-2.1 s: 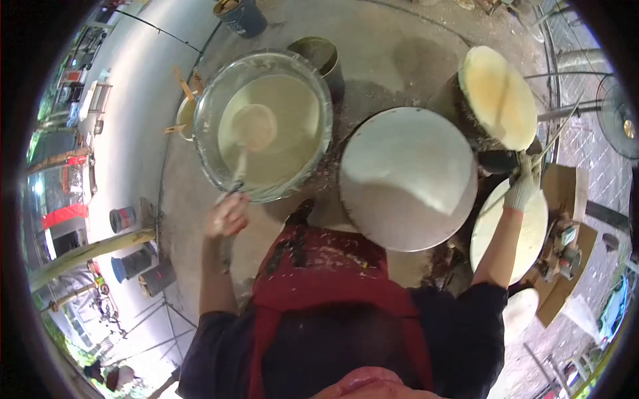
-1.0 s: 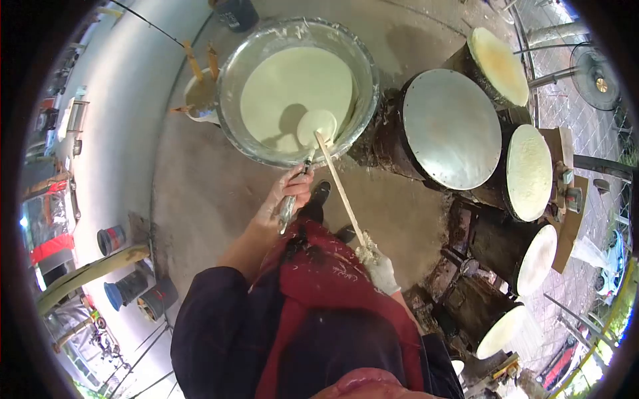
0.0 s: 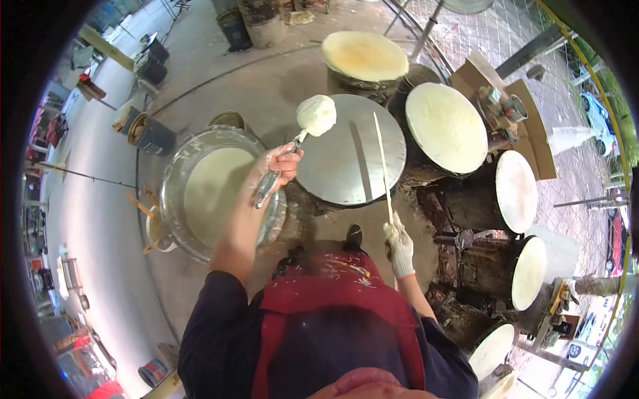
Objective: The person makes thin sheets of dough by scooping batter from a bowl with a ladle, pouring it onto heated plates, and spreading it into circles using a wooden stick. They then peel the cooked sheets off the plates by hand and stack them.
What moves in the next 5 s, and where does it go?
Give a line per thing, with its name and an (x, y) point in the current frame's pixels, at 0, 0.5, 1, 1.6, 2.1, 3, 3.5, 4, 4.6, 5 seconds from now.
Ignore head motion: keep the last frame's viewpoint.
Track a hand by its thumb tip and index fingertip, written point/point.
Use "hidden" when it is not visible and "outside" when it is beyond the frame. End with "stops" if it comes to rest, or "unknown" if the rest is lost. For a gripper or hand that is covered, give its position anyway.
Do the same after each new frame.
metal ladle: (297, 143) (344, 122) (285, 143) (257, 173) (274, 188) (279, 176) (316, 209) (233, 213) (234, 245) (270, 241)
flat wooden spreading stick: (386, 185) (400, 153) (366, 154) (384, 134) (367, 141) (363, 149) (372, 167) (307, 199) (362, 195) (386, 182)
left hand: (290, 141)/(298, 153) (354, 134)/(348, 142) (287, 165)/(287, 169) (269, 190)/(271, 198) (288, 202)/(292, 208) (287, 186)/(282, 192) (316, 237)/(314, 241) (246, 235)/(250, 239) (248, 257)/(252, 262) (286, 252)/(290, 258)
right hand: (396, 226)/(396, 215) (402, 181)/(402, 180) (368, 172)/(369, 169) (399, 157)/(397, 151) (382, 154)/(378, 149) (395, 146)/(385, 144) (408, 168)/(399, 164) (302, 204)/(305, 210) (368, 213)/(375, 216) (403, 203)/(407, 205)

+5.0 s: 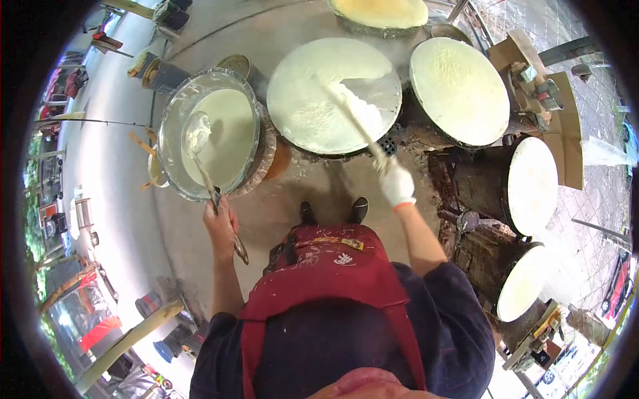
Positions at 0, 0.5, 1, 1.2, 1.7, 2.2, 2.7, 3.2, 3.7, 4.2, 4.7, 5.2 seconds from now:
metal ladle: (209, 184) (234, 175) (245, 168) (262, 158) (323, 68) (305, 113) (382, 75) (571, 223) (560, 191) (548, 147) (536, 139) (555, 156)
flat wooden spreading stick: (364, 135) (381, 91) (400, 139) (404, 136) (387, 136) (357, 153) (362, 177) (522, 271) (537, 234) (542, 208) (546, 201) (557, 208)
left hand: (222, 195)/(228, 202) (247, 190)/(251, 199) (259, 183)/(262, 192) (274, 173)/(275, 182) (325, 78)/(320, 87) (311, 122)/(311, 125) (362, 79)/(372, 93) (568, 217)/(567, 228) (556, 199)/(552, 195) (541, 154)/(540, 154) (530, 150)/(526, 152) (552, 172)/(548, 174)
right hand: (380, 161)/(387, 165) (402, 118)/(416, 103) (406, 153)/(401, 146) (405, 149)/(404, 141) (399, 162)/(400, 153) (352, 163)/(357, 157) (368, 186)/(366, 177) (510, 284)/(512, 281) (528, 241)/(526, 242) (538, 212)/(532, 211) (542, 217)/(539, 215) (553, 225)/(550, 222)

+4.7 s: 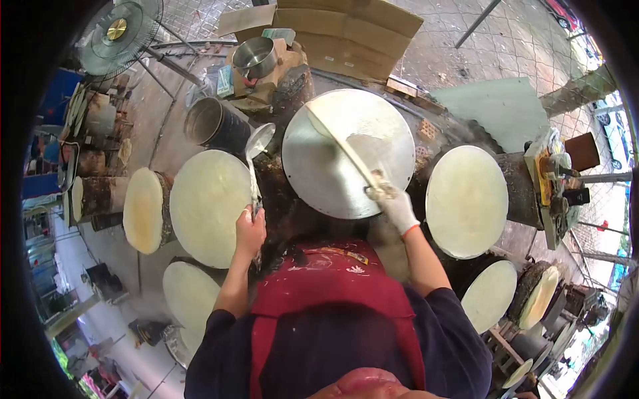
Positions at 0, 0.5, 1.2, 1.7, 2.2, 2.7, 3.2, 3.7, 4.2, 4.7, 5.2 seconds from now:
metal ladle: (254, 186) (260, 198) (275, 180) (301, 230) (246, 222) (247, 244) (288, 253) (300, 244) (292, 243) (317, 240) (323, 186)
flat wooden spreading stick: (359, 165) (389, 133) (381, 158) (382, 193) (301, 215) (319, 216) (383, 201) (398, 160) (416, 189) (397, 210) (391, 186)
left hand: (261, 210)/(262, 214) (276, 219)/(280, 221) (282, 194)/(277, 199) (297, 258)/(290, 260) (254, 256)/(253, 255) (256, 272)/(256, 271) (299, 280)/(300, 274) (314, 274)/(314, 269) (304, 276)/(304, 272) (326, 268)/(328, 265) (328, 203)/(326, 207)
right hand: (374, 188)/(373, 185) (405, 157)/(404, 153) (409, 155)/(399, 152) (410, 200)/(401, 190) (293, 212)/(292, 214) (326, 237)/(331, 238) (392, 226)/(397, 228) (409, 185)/(416, 178) (412, 216)/(414, 206) (403, 228)/(398, 227) (406, 216)/(399, 209)

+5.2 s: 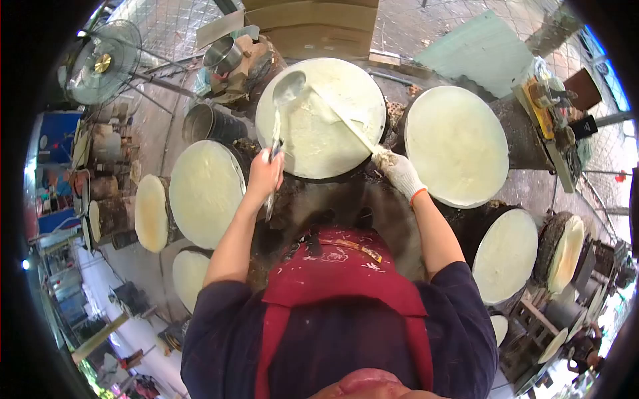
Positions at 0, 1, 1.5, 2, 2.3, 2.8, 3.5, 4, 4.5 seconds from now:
metal ladle: (276, 138) (276, 168) (252, 156) (459, 264) (505, 280) (516, 256) (508, 208) (495, 265) (424, 297)
flat wooden spreading stick: (357, 134) (327, 184) (347, 228) (472, 339) (501, 320) (543, 276) (598, 301) (584, 269) (566, 272)
thin round dough sheet: (505, 256) (505, 256) (505, 256) (505, 256) (505, 256) (507, 263) (564, 286) (582, 284) (577, 269)
left hand: (282, 153)/(283, 157) (281, 167)/(280, 170) (236, 167)/(250, 174) (440, 262)/(445, 277) (492, 283)/(494, 294) (508, 258)/(508, 267) (496, 207)/(501, 219) (481, 279)/(489, 281) (414, 305)/(431, 297)
right hand: (381, 161)/(373, 157) (330, 207)/(332, 202) (357, 244)/(360, 238) (456, 348)/(459, 348) (487, 332)/(490, 331) (527, 292)/(533, 290) (583, 309)/(584, 307) (584, 283)/(587, 278) (562, 276)/(567, 273)

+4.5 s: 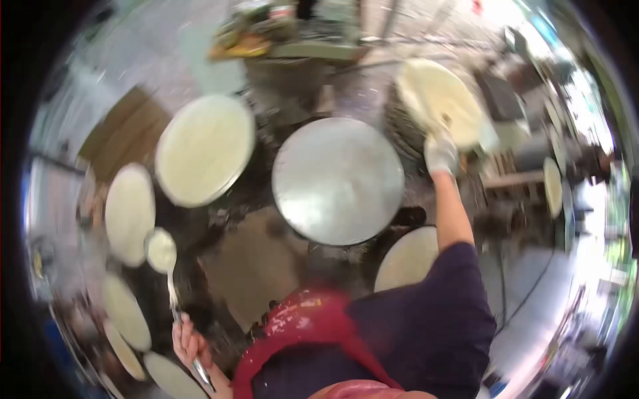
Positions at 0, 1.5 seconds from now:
metal ladle: (175, 302) outside
flat wooden spreading stick: (431, 122) outside
left hand: (172, 313)/(180, 300) outside
right hand: (431, 130)/(436, 121) outside

